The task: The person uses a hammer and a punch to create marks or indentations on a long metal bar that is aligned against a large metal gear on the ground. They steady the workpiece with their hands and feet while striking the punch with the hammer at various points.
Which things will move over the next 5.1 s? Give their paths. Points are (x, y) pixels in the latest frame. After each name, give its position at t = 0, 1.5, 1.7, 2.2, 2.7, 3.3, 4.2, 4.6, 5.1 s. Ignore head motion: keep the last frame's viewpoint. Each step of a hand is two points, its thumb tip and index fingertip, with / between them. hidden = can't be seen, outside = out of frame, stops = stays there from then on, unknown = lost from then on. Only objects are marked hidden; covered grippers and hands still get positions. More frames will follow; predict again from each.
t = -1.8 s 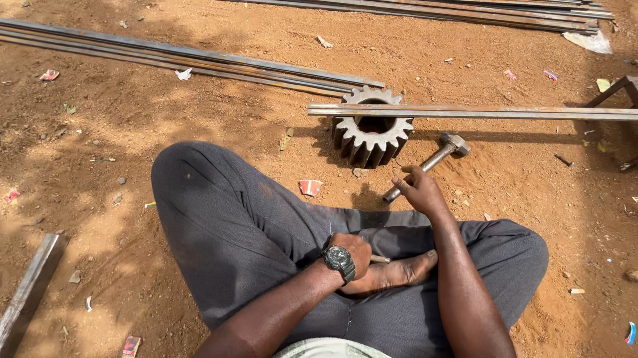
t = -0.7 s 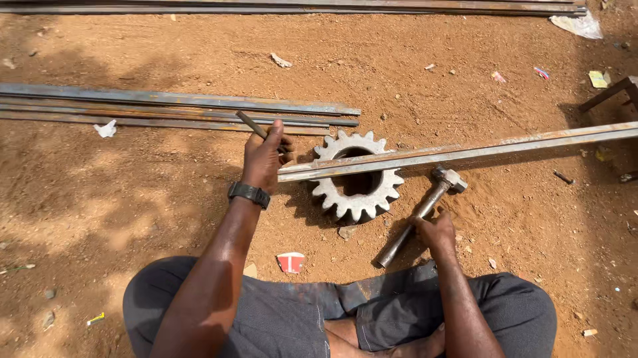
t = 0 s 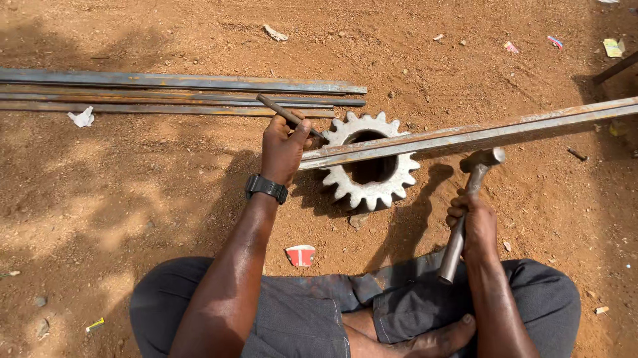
steel hammer: (469, 197) (427, 217) (425, 217) (423, 218) (634, 213) (421, 240) (417, 238) (419, 235) outside
metal punch: (292, 117) (306, 127) (305, 127) (325, 132) (338, 133) (307, 116) (319, 127) (328, 132) (341, 136)
pair of long metal bars: (469, 133) (457, 142) (459, 142) (478, 132) (485, 129) (491, 127) (475, 131) (484, 128) (484, 123)
left hand: (309, 120)/(305, 115) (323, 137)/(317, 131) (324, 137)/(317, 132) (331, 142)/(325, 134) (320, 145)/(332, 128) (322, 127)/(320, 121) (333, 144)/(328, 136) (338, 148)/(330, 147) (336, 147)/(339, 134)
right hand: (464, 197)/(458, 195) (415, 238)/(416, 246) (413, 237)/(415, 247) (416, 229)/(418, 240) (536, 243)/(506, 206) (404, 244)/(413, 254) (396, 250)/(405, 247) (411, 246)/(421, 244) outside

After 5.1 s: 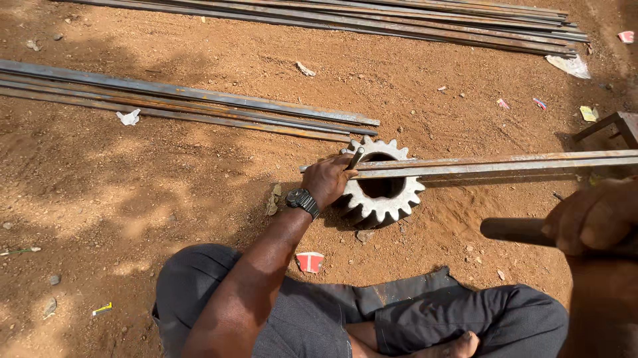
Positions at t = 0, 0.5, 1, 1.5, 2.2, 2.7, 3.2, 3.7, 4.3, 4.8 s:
steel hammer: (588, 235) (429, 218) (439, 266) (447, 264) (441, 262) (451, 268) (445, 261) (442, 263) (437, 262) (436, 262)
metal punch: (355, 161) (348, 151) (411, 161) (458, 150) (390, 161) (403, 160) (384, 148) (399, 135) (402, 136) (405, 137)
pair of long metal bars: (478, 165) (486, 157) (545, 164) (559, 164) (486, 171) (503, 171) (544, 163) (488, 165) (467, 165) (473, 164)
left hand: (350, 171)/(353, 160) (349, 163)/(350, 156) (404, 181)/(402, 162) (455, 175)/(447, 155) (390, 192)/(380, 174) (399, 189)/(390, 170) (401, 160)/(395, 150) (406, 150)/(400, 146) (413, 150)/(403, 147) (416, 152)/(404, 148)
right hand: outside/(596, 234) (423, 223)/(428, 238) (435, 252)/(434, 269) (438, 249)/(440, 254) (433, 252)/(435, 253) (440, 255)/(439, 260) (437, 255)/(433, 258) (433, 252)/(433, 256) stops

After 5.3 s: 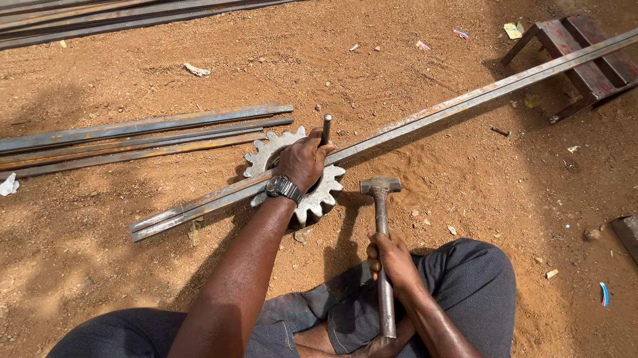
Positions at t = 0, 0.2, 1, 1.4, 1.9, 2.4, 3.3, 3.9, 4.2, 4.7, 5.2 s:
steel hammer: (383, 244) (415, 213) (408, 232) (403, 235) (406, 233) (521, 102) (400, 217) stops
metal punch: (325, 134) (328, 137) (315, 127) (316, 128) (325, 133) (337, 142) (408, 104) (396, 113) (334, 147) (298, 160) (277, 119)
pair of long metal bars: (394, 131) (420, 123) (389, 134) (390, 134) (396, 128) (390, 133) (397, 128) (394, 128) (360, 149) (337, 160) (337, 154)
left hand: (323, 149)/(323, 139) (320, 152)/(324, 137) (330, 143)/(320, 141) (331, 146)/(321, 142) (334, 150)/(328, 146) (340, 155)/(337, 139) (405, 134)/(396, 114) (396, 141)/(382, 122) (340, 170)/(324, 153) (305, 184)/(289, 165) (298, 143)/(291, 130)
right hand: (376, 235)/(374, 241) (402, 227)/(403, 227) (396, 228)/(399, 235) (395, 231)/(395, 234) (397, 232)/(398, 235) (446, 164)/(452, 166) (399, 207)/(395, 212) (401, 206)/(398, 212) (395, 210)/(396, 210) stops

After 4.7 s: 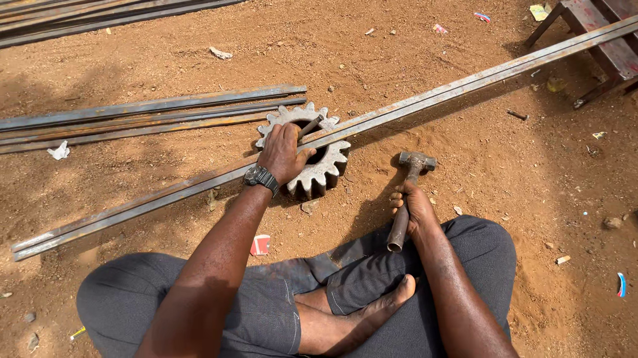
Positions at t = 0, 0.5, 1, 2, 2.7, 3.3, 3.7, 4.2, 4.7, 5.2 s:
steel hammer: (408, 193) (408, 191) (410, 191) (411, 182) (398, 142) (395, 202) stops
metal punch: (307, 129) (288, 89) (312, 93) (333, 100) (337, 106) (322, 95) stops
left hand: (313, 153)/(298, 134) (308, 113)/(301, 100) (325, 104)/(321, 100) (332, 116)/(330, 103) (331, 115)/(329, 106) (333, 113)/(327, 107) (333, 115)/(327, 109) stops
right hand: (400, 187)/(401, 187) (400, 187)/(404, 185) (401, 185)/(405, 183) (402, 183)/(403, 188) (385, 150)/(389, 159) (389, 200)/(386, 205) (386, 201)/(383, 206) stops

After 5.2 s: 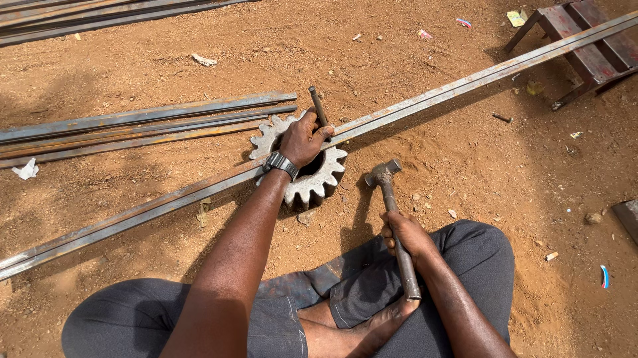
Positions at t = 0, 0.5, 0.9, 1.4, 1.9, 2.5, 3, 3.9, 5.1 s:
steel hammer: (394, 217) (404, 206) (577, 111) (426, 189) (416, 197) (422, 198) (416, 198) (424, 199) (428, 197)
metal punch: (320, 111) (333, 114) (338, 122) (293, 96) (397, 92) (352, 111) (267, 147) (314, 93) (325, 99)
pair of long metal bars: (345, 132) (354, 127) (357, 128) (348, 129) (379, 115) (362, 127) (321, 146) (329, 141) (330, 138)
left hand: (330, 129)/(324, 124) (339, 132)/(331, 130) (336, 135)/(336, 119) (311, 108)/(308, 106) (391, 120)/(382, 103) (356, 138)/(342, 120) (283, 173)/(267, 155) (328, 109)/(323, 107) (337, 116)/(333, 113)
right hand: (386, 217)/(383, 222) (395, 210)/(397, 221) (456, 120)/(452, 133) (416, 185)/(418, 196) (410, 187)/(409, 190) (415, 191)/(414, 193) (412, 193)/(412, 193) (419, 193)/(419, 195) (421, 192)/(423, 192)

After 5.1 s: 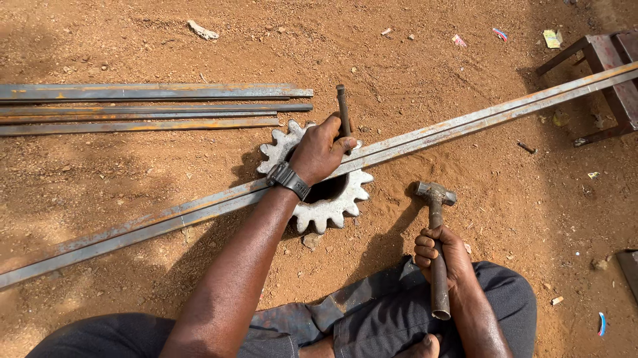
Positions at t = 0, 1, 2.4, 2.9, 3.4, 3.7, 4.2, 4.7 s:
steel hammer: (437, 237) (451, 197) (422, 248) outside (446, 221) (421, 228) stops
metal punch: (344, 115) (350, 142) (350, 126) (360, 138) (354, 124) (317, 96) (423, 111) (353, 130)
pair of long metal bars: (344, 164) (343, 161) (350, 156) (355, 154) (349, 152) (346, 153) (364, 149) (346, 155)
left hand: (355, 138)/(350, 133) (338, 145)/(351, 128) (357, 149)/(350, 144) (346, 154)/(358, 138) (352, 145)/(348, 140) (334, 118)/(327, 112) (416, 141)/(409, 118) (354, 164)/(340, 140)
right hand: (430, 230)/(432, 230) (442, 206)/(445, 218) (417, 245)/(412, 252) outside (435, 226)/(433, 238) (408, 225)/(407, 227) (413, 226)/(410, 227) (413, 227)/(410, 227)

